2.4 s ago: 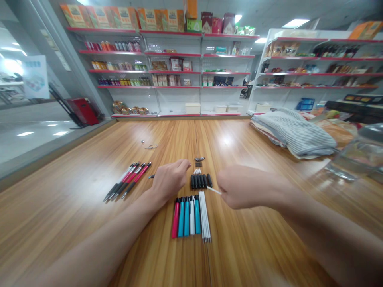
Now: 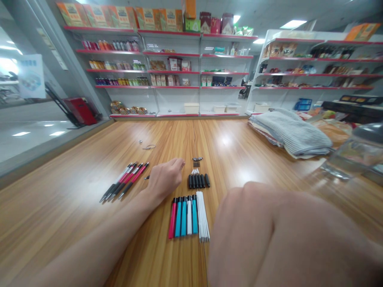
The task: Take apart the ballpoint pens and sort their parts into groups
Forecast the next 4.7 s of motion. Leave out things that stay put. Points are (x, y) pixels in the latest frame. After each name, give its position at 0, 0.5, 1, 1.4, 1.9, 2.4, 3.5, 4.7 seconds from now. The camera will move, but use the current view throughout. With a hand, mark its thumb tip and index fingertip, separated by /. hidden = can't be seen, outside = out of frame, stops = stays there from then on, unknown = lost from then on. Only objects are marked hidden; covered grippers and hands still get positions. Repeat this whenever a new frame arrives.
teal pen barrel: (148, 177) (167, 172) (189, 166) (193, 160) (198, 160) (202, 158) (206, 164) (205, 165)
left hand: (181, 166)/(183, 166) (182, 163)/(183, 165) (175, 155)/(176, 149) (187, 164)/(188, 159) (192, 167)/(194, 167) (191, 166)/(192, 166) (188, 171)/(189, 172) (190, 171)/(191, 172)

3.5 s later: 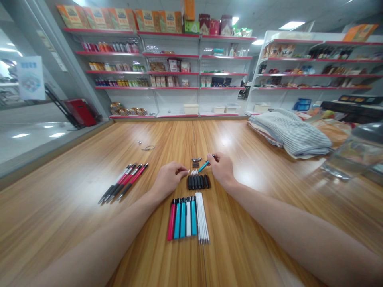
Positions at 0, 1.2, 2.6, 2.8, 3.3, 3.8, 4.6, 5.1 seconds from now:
teal pen barrel: (205, 165) (204, 165) (188, 162) (183, 160) (177, 145) (189, 153) (197, 160) (165, 208)
left hand: (187, 172)/(188, 173) (189, 172)/(190, 172) (187, 163)/(189, 160) (180, 155)/(182, 156) (172, 147)/(176, 147) (178, 152)/(179, 153) (198, 170)/(199, 172) (158, 197)/(164, 199)
right hand: (210, 154)/(210, 163) (209, 154)/(209, 163) (199, 162)/(198, 164) (205, 157)/(201, 165) (207, 156)/(203, 163) (200, 163)/(200, 157) (202, 162)/(200, 164) (204, 159)/(201, 161)

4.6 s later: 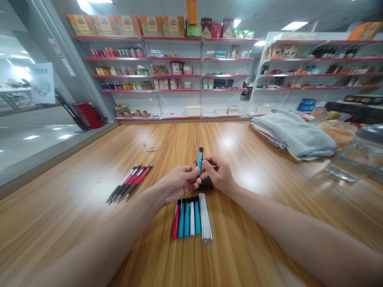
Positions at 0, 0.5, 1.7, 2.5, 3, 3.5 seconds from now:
teal pen barrel: (200, 161) (170, 208) (159, 202) (161, 191) (163, 210) (169, 220)
left hand: (201, 171)/(202, 173) (163, 197)/(169, 199) (173, 192)/(166, 193) (163, 193)/(159, 192) (168, 198)/(170, 193) (170, 206)/(174, 200)

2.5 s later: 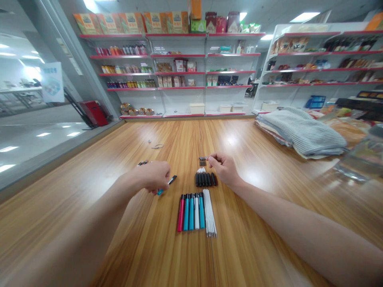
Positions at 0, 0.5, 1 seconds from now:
teal pen barrel: (166, 187) (169, 205) (174, 214)
left hand: (168, 188)/(165, 187) (173, 193)/(175, 189) (175, 201)/(179, 195)

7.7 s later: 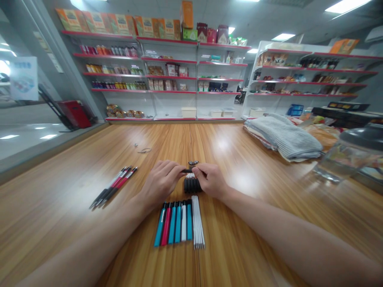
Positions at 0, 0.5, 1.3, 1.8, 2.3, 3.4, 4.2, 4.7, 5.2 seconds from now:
left hand: (184, 175)/(185, 170) (182, 177)/(183, 175) (181, 181)/(182, 180) (181, 180)/(184, 176) stops
right hand: (194, 170)/(200, 179) (196, 170)/(200, 180) (195, 172)/(198, 181) (194, 172)/(193, 173) (195, 175)/(192, 166) (195, 173)/(192, 166) (196, 173)/(193, 166) (197, 173)/(193, 169) (196, 173)/(191, 171)

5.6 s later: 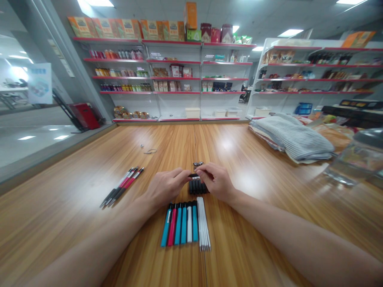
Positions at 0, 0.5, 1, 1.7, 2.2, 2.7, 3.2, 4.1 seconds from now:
black pen grip: (193, 175) (194, 172) (197, 172) (209, 164) (206, 170) (195, 173) (193, 175) hidden
left hand: (188, 181)/(189, 176) (187, 178)/(183, 180) (187, 179)/(185, 179) (186, 178)/(183, 180) (186, 178)/(184, 179) (185, 178)/(188, 174) (187, 180)/(190, 176) (190, 179)/(187, 187)
right hand: (200, 173)/(197, 173) (201, 174)/(197, 170) (203, 172)/(198, 171) (204, 167)/(204, 166) (205, 163)/(205, 168) (200, 174)/(199, 171) (197, 175)/(199, 181) (197, 176)/(205, 186)

